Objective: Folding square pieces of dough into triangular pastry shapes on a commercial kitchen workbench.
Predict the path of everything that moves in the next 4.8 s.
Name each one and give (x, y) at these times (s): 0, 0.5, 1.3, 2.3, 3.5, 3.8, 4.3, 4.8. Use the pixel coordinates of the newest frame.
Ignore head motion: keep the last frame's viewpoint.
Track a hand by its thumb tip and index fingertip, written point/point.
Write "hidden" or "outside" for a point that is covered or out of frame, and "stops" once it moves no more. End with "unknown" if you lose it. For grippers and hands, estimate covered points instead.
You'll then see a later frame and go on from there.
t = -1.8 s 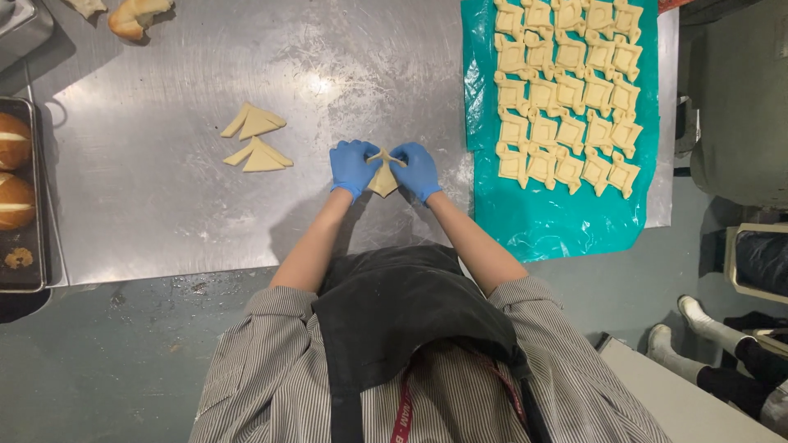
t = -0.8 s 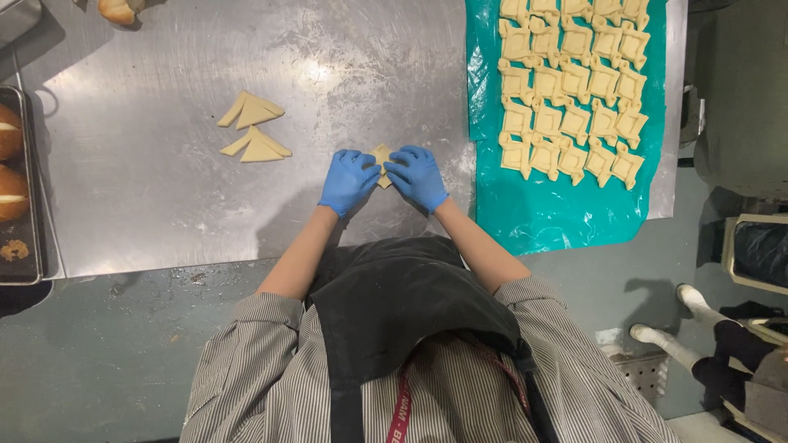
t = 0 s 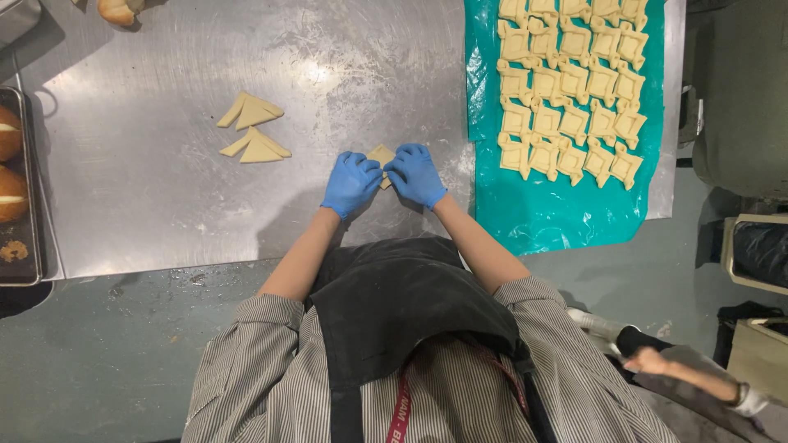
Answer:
left hand: (381, 180)/(379, 176) (381, 180)/(378, 172) (381, 189)/(381, 174) (379, 187)/(377, 180) (386, 176)/(385, 158) (388, 177)/(385, 153) (377, 188)/(374, 158) (382, 196)/(383, 172)
right hand: (388, 176)/(386, 170) (390, 173)/(389, 163) (399, 172)/(396, 163) (388, 185)/(391, 176) (392, 178)/(388, 155) (389, 194)/(389, 164) (400, 194)/(399, 169) (392, 193)/(389, 168)

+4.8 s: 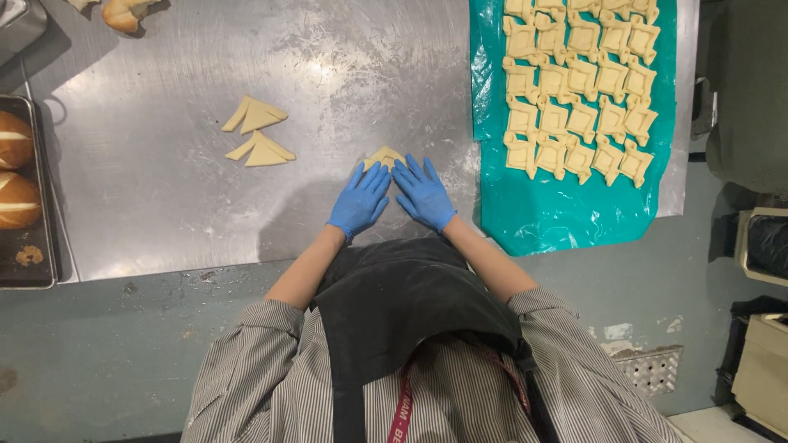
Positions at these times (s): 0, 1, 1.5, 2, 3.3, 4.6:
folded pastry dough piece: (385, 161) (397, 168) (443, 157) (518, 184) (523, 181) (533, 184)
folded pastry dough piece: (261, 150) (261, 150) (261, 150) (261, 150) (261, 150) (402, 135)
left hand: (388, 198)/(388, 174) (387, 158)/(386, 151) (428, 167)/(425, 155) (400, 159)/(403, 158) (385, 154)/(384, 149) (404, 158)/(398, 138)
right hand: (397, 195)/(394, 170) (415, 187)/(421, 161) (436, 172)/(431, 154) (515, 180)/(516, 168) (522, 181)/(536, 169) (407, 148)/(410, 141)

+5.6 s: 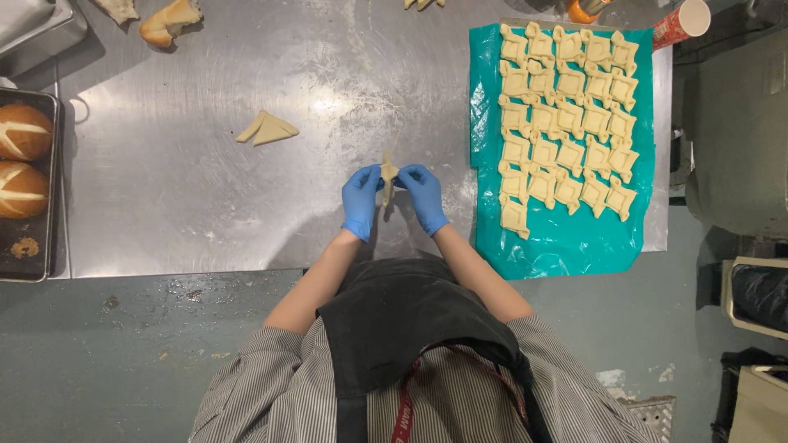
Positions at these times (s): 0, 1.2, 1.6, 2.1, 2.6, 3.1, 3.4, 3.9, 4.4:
folded pastry dough piece: (388, 180) (390, 185) (389, 191) stops
left hand: (378, 172)/(380, 166) (382, 179)/(375, 172) (381, 184)/(373, 180) (379, 185)/(380, 180) (377, 211)/(381, 204) (382, 220)/(384, 207) (382, 223)/(381, 210) (388, 224)/(384, 215) (388, 188)/(385, 184)
right hand: (400, 173)/(398, 171) (395, 180)/(399, 175) (392, 189)/(399, 180) (396, 186)/(399, 179) (397, 211)/(391, 203) (398, 217)/(387, 206) (399, 219)/(392, 207) (392, 221)/(393, 212) (392, 189)/(394, 173)

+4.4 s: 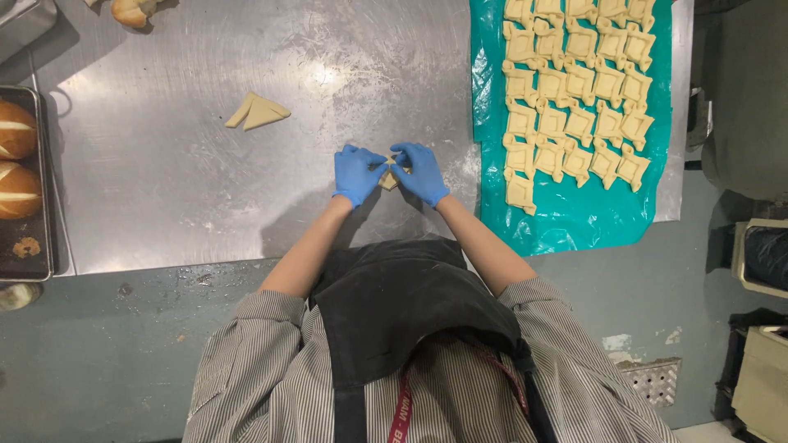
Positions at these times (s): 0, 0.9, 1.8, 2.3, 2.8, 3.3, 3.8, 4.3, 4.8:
folded pastry dough piece: (390, 174) (387, 173) (386, 168) (396, 171) (411, 174) (526, 188) (515, 191) (524, 191) (531, 195)
folded pastry dough piece: (259, 111) (259, 111) (259, 111) (259, 111) (259, 111) (259, 111) (259, 111) (259, 111) (241, 107)
left hand: (387, 167)/(385, 163) (380, 201)/(385, 187) (388, 204)/(389, 182) (390, 161)/(386, 152) (404, 179)/(400, 169) (414, 155)/(408, 151) (402, 164)/(391, 173) (406, 172)/(400, 175) (235, 102)/(224, 93)
right hand: (392, 167)/(393, 150) (398, 202)/(392, 187) (394, 205)/(392, 179) (408, 178)/(410, 155) (397, 187)/(401, 168) (521, 183)/(524, 178) (510, 186)/(517, 182) (519, 191)/(539, 185) (489, 165)/(503, 151)

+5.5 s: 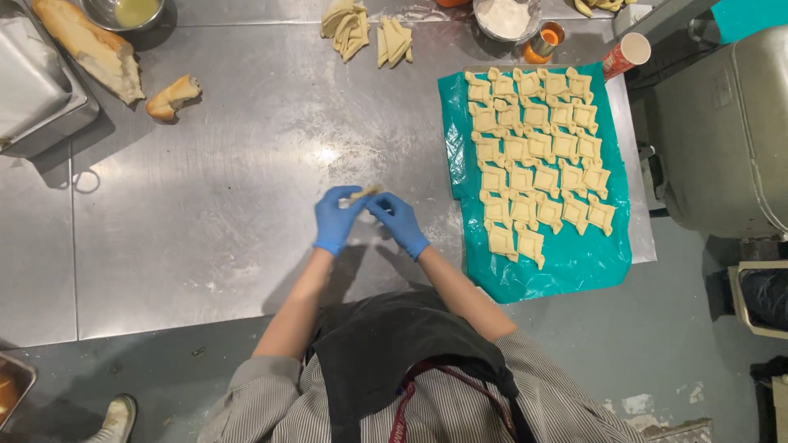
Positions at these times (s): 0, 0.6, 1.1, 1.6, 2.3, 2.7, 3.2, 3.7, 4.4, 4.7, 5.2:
folded pastry dough piece: (362, 194) (385, 190) (389, 190) (394, 193) (395, 198) (394, 214) (400, 212) stops
left hand: (363, 198)/(358, 189) (378, 198)/(377, 187) (381, 199)/(381, 188) (382, 198)/(381, 189) (375, 201)/(378, 201) (362, 217)/(364, 216) (382, 212)/(368, 204) (382, 207)/(377, 206) (381, 234)/(383, 228) stops
right hand: (374, 204)/(372, 204) (388, 197)/(391, 192) (392, 195)/(392, 192) (394, 197)/(394, 191) (402, 197)/(399, 196) (406, 212)/(409, 204) (403, 211)/(406, 202) (395, 209)/(398, 201) (400, 226)/(392, 221) (402, 227)/(394, 222) (402, 233)/(395, 226)

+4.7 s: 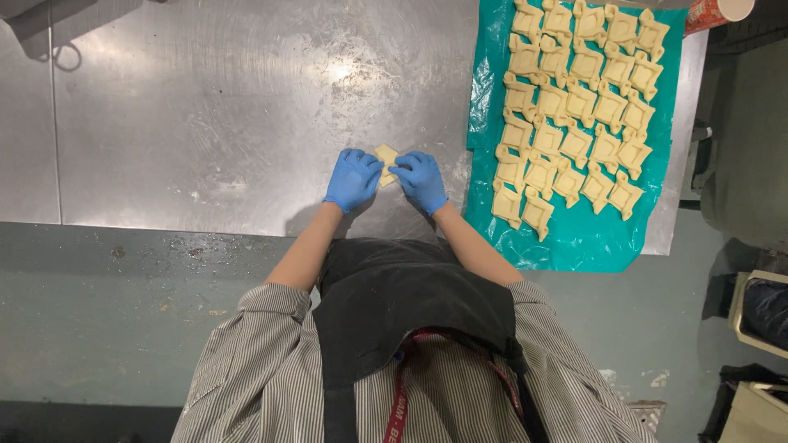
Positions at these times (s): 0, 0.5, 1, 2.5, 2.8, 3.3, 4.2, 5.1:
left hand: (377, 176)/(382, 166) (380, 180)/(382, 169) (382, 194)/(382, 178) (381, 156)/(377, 152) (379, 161)/(376, 158) (389, 186)/(382, 162) (383, 197)/(378, 165) (386, 166)/(383, 155)
right hand: (399, 174)/(391, 168) (397, 181)/(390, 172) (399, 184)/(389, 171) (389, 161)/(394, 155) (389, 164)/(394, 158) (392, 190)/(391, 177) (391, 202)/(395, 165) (421, 179)/(435, 156)

